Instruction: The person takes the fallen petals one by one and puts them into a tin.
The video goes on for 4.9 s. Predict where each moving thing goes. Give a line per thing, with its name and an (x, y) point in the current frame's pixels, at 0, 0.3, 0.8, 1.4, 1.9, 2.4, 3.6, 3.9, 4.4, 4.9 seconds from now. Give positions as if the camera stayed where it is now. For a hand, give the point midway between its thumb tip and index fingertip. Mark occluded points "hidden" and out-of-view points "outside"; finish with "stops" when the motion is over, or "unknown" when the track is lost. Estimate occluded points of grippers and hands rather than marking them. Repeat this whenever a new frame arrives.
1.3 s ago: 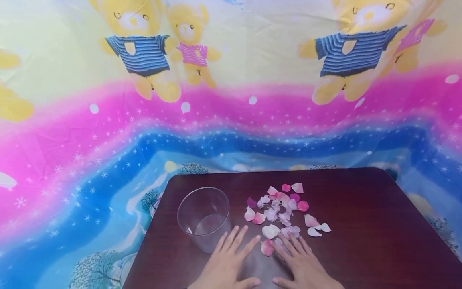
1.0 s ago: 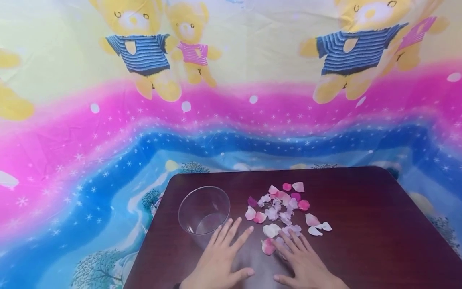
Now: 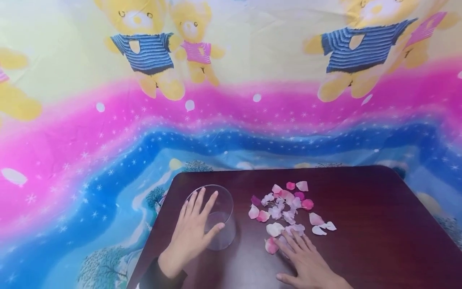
left hand: (220, 208) (209, 198) (205, 194) (197, 195) (193, 198) stops
right hand: (276, 259) (275, 257) (276, 258) (275, 258) (275, 258) (275, 253) (305, 225) (314, 224) (330, 224) (333, 227)

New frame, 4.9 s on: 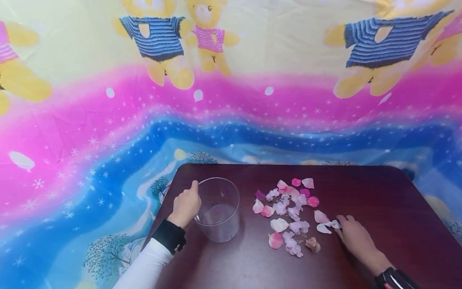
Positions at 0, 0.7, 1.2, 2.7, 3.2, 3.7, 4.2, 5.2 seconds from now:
small white petal: (334, 224) (332, 222) (332, 222) (319, 200) (298, 192) (275, 189) (248, 192) (228, 204)
right hand: (338, 226) (340, 227) (341, 226) (330, 206) (310, 196) (287, 192) (259, 194) (227, 195)

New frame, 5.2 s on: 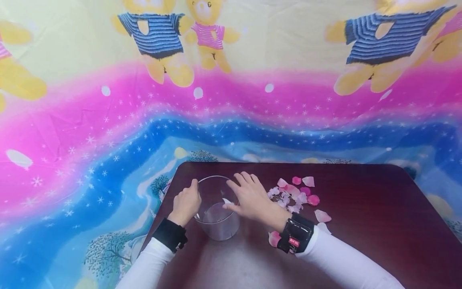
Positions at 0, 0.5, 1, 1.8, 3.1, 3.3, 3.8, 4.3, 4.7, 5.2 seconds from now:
right hand: (227, 194) (225, 199) (232, 200) (262, 201) (299, 198) (301, 197) (307, 193) (311, 185) (312, 185) (317, 192)

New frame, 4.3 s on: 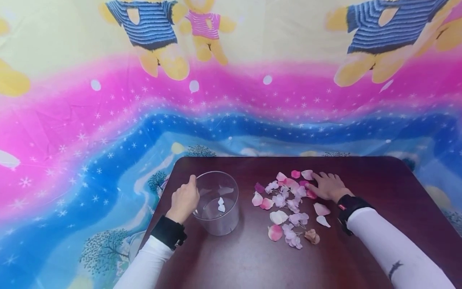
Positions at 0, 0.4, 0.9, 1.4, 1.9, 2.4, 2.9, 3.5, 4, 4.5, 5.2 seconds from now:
pale pink petal: (308, 174) (308, 174) (312, 181) (312, 184) (312, 182) (312, 178) (307, 175) (298, 171) (292, 169) (277, 173) (248, 183)
right hand: (310, 179) (311, 179) (317, 186) (316, 187) (317, 186) (317, 181) (310, 177) (302, 175) (296, 173) (281, 177) (252, 189)

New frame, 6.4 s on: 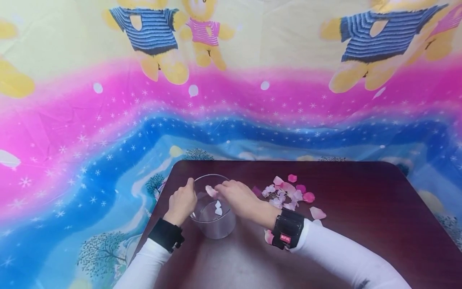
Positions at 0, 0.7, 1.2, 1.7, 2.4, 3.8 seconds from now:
pale pink petal: (212, 191) (209, 213) stops

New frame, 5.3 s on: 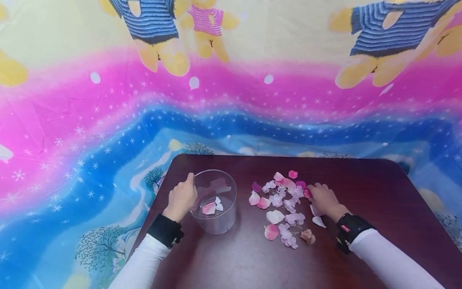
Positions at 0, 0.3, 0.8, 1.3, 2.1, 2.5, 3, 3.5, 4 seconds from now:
deep pink petal: (308, 193) (308, 193) (310, 194) (314, 188) (305, 180) (299, 176) (288, 176) (269, 174) (251, 178)
right hand: (309, 194) (312, 195) (316, 195) (318, 189) (310, 180) (304, 176) (291, 176) (271, 174) (253, 177)

